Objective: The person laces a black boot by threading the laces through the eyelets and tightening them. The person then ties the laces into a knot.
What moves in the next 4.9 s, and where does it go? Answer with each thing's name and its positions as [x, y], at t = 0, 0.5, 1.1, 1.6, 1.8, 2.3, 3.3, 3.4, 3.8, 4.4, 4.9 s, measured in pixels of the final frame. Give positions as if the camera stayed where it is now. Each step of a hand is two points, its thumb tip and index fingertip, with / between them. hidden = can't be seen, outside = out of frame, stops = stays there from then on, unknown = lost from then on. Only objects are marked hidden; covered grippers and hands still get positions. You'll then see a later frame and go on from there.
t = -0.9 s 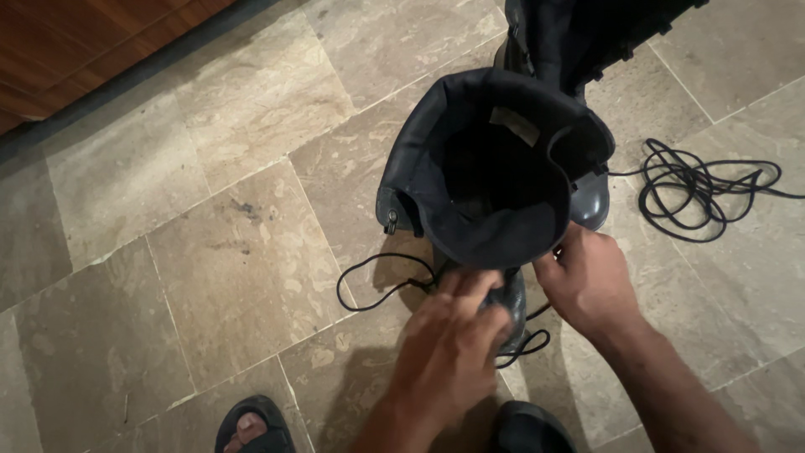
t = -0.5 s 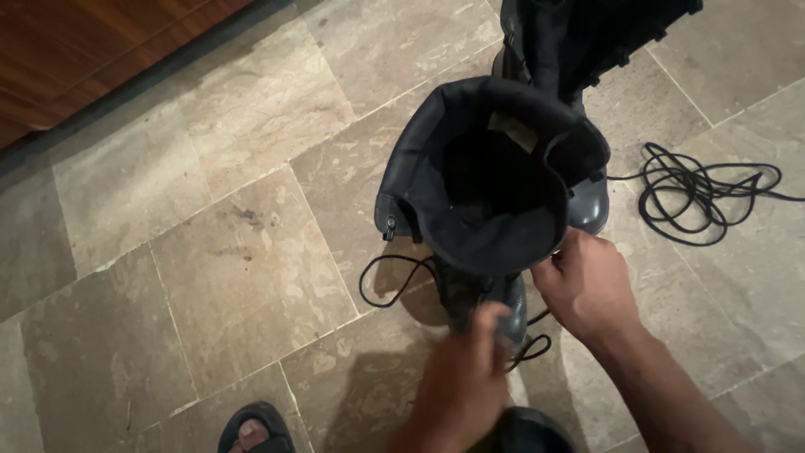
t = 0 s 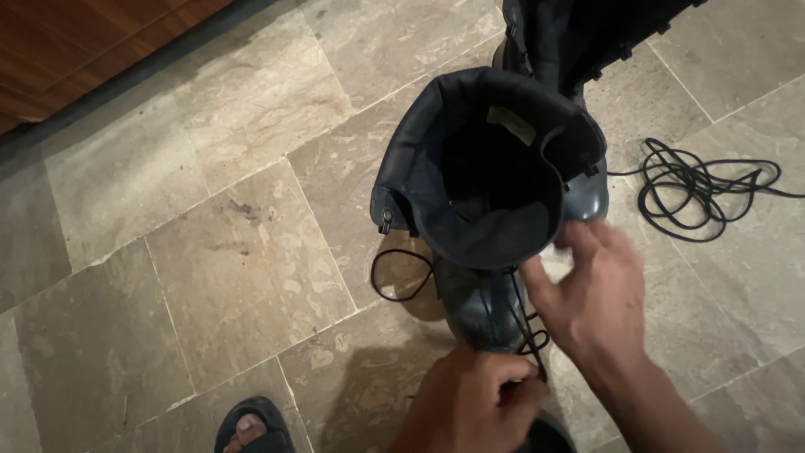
black bootlace: [528, 330] [508, 334] [510, 332] [494, 352] [492, 367] [542, 335] [515, 347] [516, 350] [513, 359] [502, 358] [492, 375]
left hand: [532, 393]/[523, 401] [491, 278]/[493, 297] [540, 390]/[546, 401] [483, 278]/[496, 289] [506, 284]/[508, 290] [532, 371]/[526, 369] [495, 266]/[486, 267] [498, 268]/[488, 267] [504, 286]/[500, 291] [492, 248]/[467, 261] [499, 277]/[486, 276]
right hand: [518, 253]/[545, 259] [508, 338]/[514, 359] [506, 283]/[492, 298] [513, 384]/[515, 390] [501, 361]/[502, 364] [521, 274]/[506, 287] [518, 265]/[508, 301] [518, 253]/[501, 291] [503, 275]/[494, 289] [510, 332]/[518, 350] [497, 367]/[513, 385]

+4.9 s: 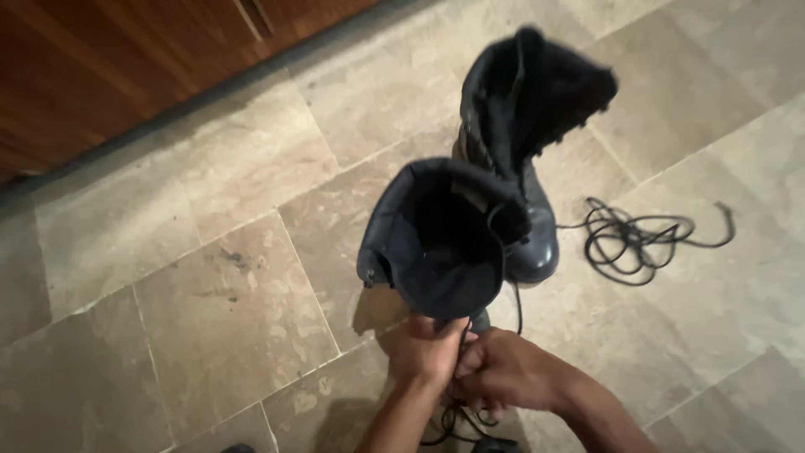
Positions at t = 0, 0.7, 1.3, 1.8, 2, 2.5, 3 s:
black leather boot: [443, 254] [443, 254] [443, 254] [443, 254] [396, 268] [405, 258] [363, 236]
black bootlace: [460, 396] [446, 380] [416, 421] [433, 404] [426, 404] stops
left hand: [465, 308]/[454, 307] [428, 343]/[432, 350] [438, 362]/[444, 373] [415, 408]/[405, 419] [393, 309]/[379, 321] [385, 237]/[364, 256] [331, 215]/[321, 243]
right hand: [464, 388]/[477, 404] [462, 393]/[468, 403] [438, 349]/[442, 335] [444, 275]/[482, 242] [449, 259]/[460, 169] [402, 191]/[408, 179] [383, 188]/[392, 112]

